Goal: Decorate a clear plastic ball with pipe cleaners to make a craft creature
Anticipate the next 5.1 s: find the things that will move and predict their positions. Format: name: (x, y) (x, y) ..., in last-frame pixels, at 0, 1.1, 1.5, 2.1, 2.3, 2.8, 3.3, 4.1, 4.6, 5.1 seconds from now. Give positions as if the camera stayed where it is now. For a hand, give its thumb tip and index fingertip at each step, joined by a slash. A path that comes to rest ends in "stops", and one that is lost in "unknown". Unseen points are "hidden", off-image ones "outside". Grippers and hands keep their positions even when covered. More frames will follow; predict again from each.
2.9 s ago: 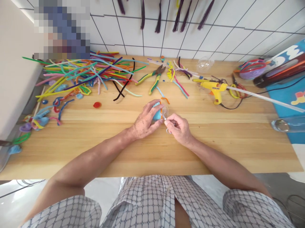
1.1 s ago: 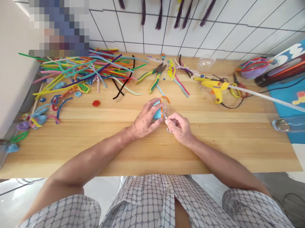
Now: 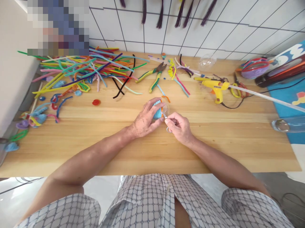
left hand: (164, 119)/(166, 104) (162, 121)/(167, 105) (161, 120)/(165, 106) (161, 119)/(165, 105) (162, 120)/(163, 104) (155, 111)/(160, 104) (159, 111)/(158, 105) (162, 119)/(164, 104) stops

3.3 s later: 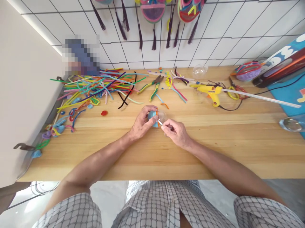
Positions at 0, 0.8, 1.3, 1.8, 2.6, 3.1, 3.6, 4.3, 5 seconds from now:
left hand: (157, 117)/(157, 112) (161, 124)/(161, 111) stops

